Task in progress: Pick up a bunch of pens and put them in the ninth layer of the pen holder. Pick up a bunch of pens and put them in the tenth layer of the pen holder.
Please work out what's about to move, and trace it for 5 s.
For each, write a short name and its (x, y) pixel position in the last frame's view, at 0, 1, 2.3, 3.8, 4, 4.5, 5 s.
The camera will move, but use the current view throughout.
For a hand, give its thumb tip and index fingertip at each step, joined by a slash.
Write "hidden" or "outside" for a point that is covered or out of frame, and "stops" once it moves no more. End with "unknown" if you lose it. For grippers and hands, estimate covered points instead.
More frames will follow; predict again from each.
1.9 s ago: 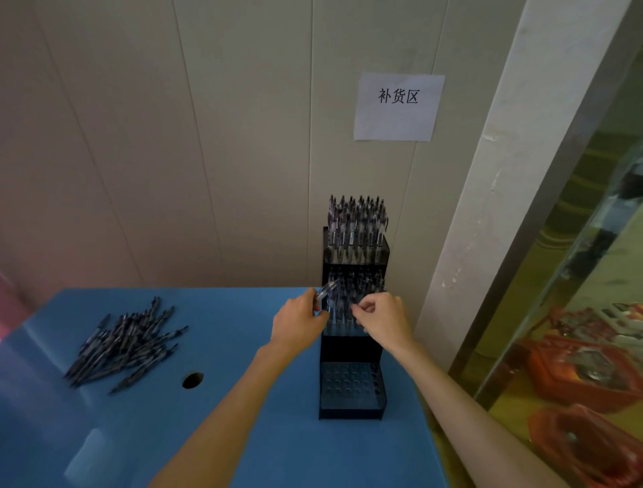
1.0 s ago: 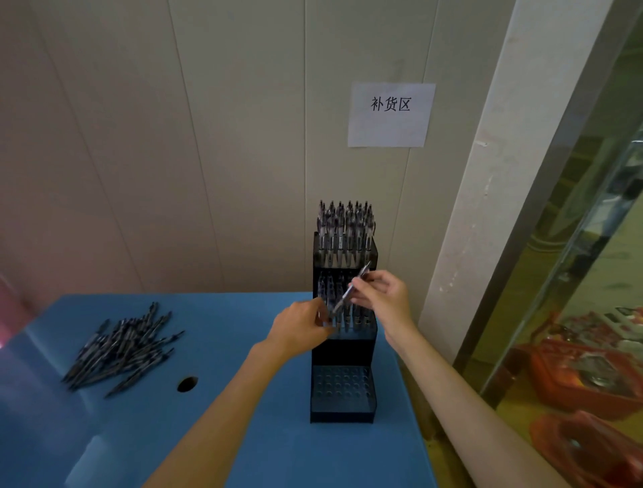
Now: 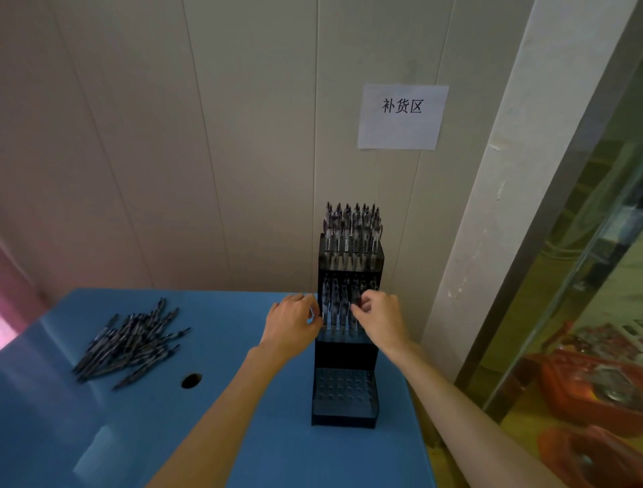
bunch of black gel pens: hidden hidden hidden (98, 332) (88, 331) (53, 326) (84, 344)
left hand: (317, 313)/(314, 313) (271, 349)/(267, 331) outside (91, 341)/(92, 340) (80, 337)/(81, 340) (59, 325)/(58, 323) (86, 348)/(74, 355)
right hand: (351, 305)/(358, 313) (288, 358)/(291, 339) (32, 406)/(49, 384) (126, 344)/(129, 339) (128, 346)/(132, 340) (118, 354)/(119, 348) (122, 354)/(120, 350)

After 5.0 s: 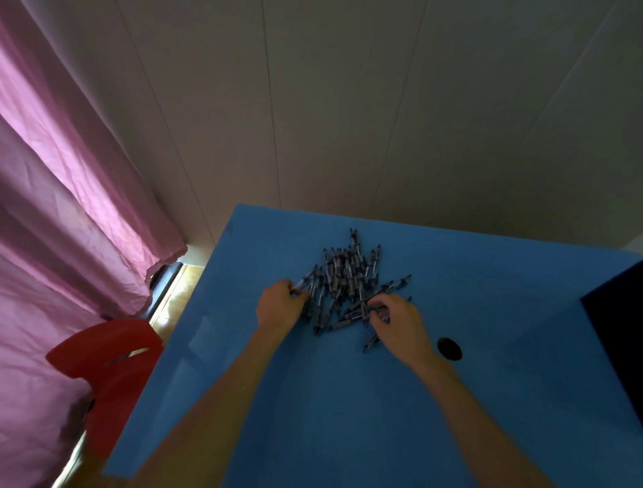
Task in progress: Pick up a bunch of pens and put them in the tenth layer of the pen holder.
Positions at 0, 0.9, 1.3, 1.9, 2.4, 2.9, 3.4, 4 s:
bunch of black gel pens: (300, 286) (294, 275) (306, 282) (287, 277) (299, 286) (286, 276) (316, 262) (310, 272)
left hand: (304, 291)/(294, 299) (289, 287)/(284, 293) (323, 295)/(306, 302) (294, 293)/(287, 301) (319, 307)/(297, 307) (294, 293)/(286, 300) (330, 274)/(313, 283) (315, 285)/(300, 288)
right hand: (372, 312)/(367, 305) (378, 315)/(373, 309) (381, 314)/(376, 307) (380, 308)/(376, 301) (387, 306)/(381, 299) (386, 311)/(381, 305) (384, 313)/(378, 307) (388, 316)/(384, 310)

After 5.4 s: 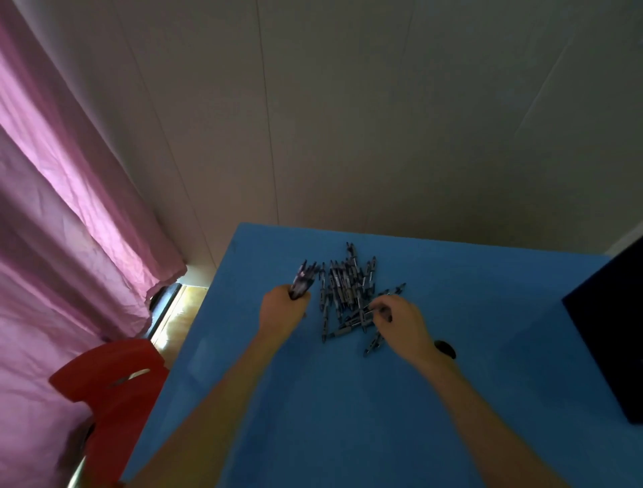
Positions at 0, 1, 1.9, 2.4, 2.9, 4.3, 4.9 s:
bunch of black gel pens: (302, 282) (526, 320) outside outside outside outside outside
left hand: (305, 295)/(302, 305) (514, 346)/(494, 344) outside outside outside outside outside
right hand: (376, 312)/(370, 306) (623, 398)/(615, 384) outside outside outside outside outside

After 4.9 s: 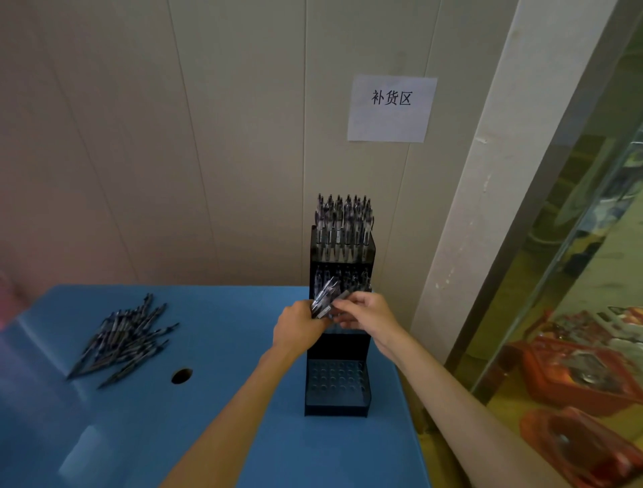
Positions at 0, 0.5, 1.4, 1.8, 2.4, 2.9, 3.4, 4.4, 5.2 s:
bunch of black gel pens: (323, 299) (326, 293) (305, 296) (307, 300) (307, 299) (308, 307) (290, 320) (288, 327) (295, 340)
black gel pen: (340, 299) (343, 294) (370, 289) (366, 298) (367, 306) hidden hidden hidden hidden
black gel pen: hidden hidden hidden hidden hidden hidden (316, 315) (316, 347) hidden
left hand: (328, 319)/(319, 324) (329, 316)/(322, 318) (307, 320)/(292, 320) (308, 323)/(295, 323) (306, 323)/(295, 323) (306, 329)/(296, 331) (287, 339)/(278, 343) (285, 346)/(275, 350) (293, 356)/(284, 361)
right hand: (334, 302)/(334, 305) (339, 305)/(338, 295) (366, 302)/(368, 302) (363, 305)/(367, 307) (363, 314)/(366, 319) (330, 309)/(337, 318) (331, 299)/(331, 305) (313, 350)/(324, 366) (305, 336)/(301, 334)

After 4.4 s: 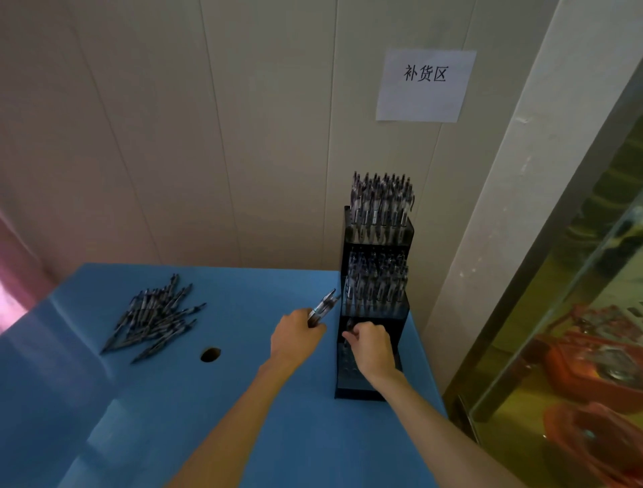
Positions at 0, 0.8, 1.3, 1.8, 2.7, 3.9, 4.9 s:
bunch of black gel pens: (321, 309) (328, 322) (332, 320) (317, 321) (319, 322) (373, 329) (368, 338)
black gel pen: hidden hidden (344, 318) (360, 330) (358, 338) stops
left hand: (318, 328)/(309, 331) (326, 339)/(318, 343) (334, 337)/(325, 344) (315, 337)/(304, 341) (316, 337)/(304, 341) (317, 329)/(314, 321) (311, 336)/(309, 330)
right hand: (345, 333)/(357, 349) (340, 318)/(335, 316) (349, 314)/(343, 314) (360, 314)/(366, 324) (358, 340)/(365, 355) (375, 318)/(376, 318) (360, 343)/(363, 347)

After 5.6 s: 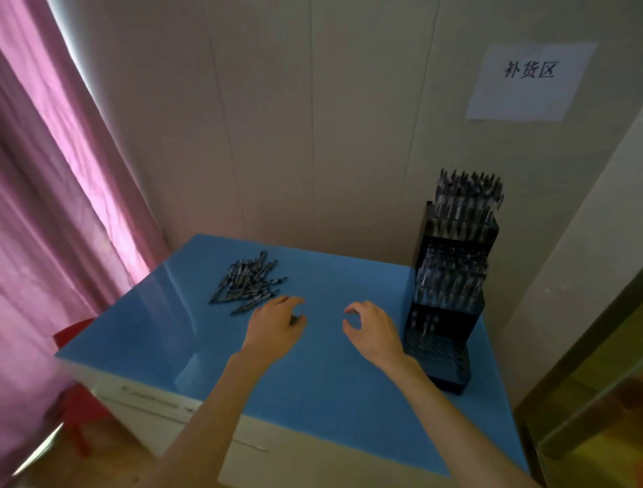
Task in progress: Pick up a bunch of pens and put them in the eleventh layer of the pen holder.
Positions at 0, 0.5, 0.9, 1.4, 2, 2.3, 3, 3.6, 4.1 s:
bunch of black gel pens: hidden hidden hidden hidden hidden hidden (217, 272) (223, 263) (236, 271)
left hand: (303, 312)/(304, 297) (206, 292)/(214, 281) (182, 275)/(190, 271) (190, 270)/(194, 268) (219, 270)/(210, 276) (228, 270)/(221, 272) (223, 282)/(211, 283) (224, 274)/(220, 272) (227, 277)/(232, 274)
right hand: (344, 317)/(346, 308) (252, 302)/(258, 295) (227, 293)/(232, 288) (233, 276)/(237, 274) (235, 278)/(238, 273) (241, 280)/(245, 275) (245, 279)/(246, 275) (248, 287)/(247, 283) (251, 289)/(250, 286)

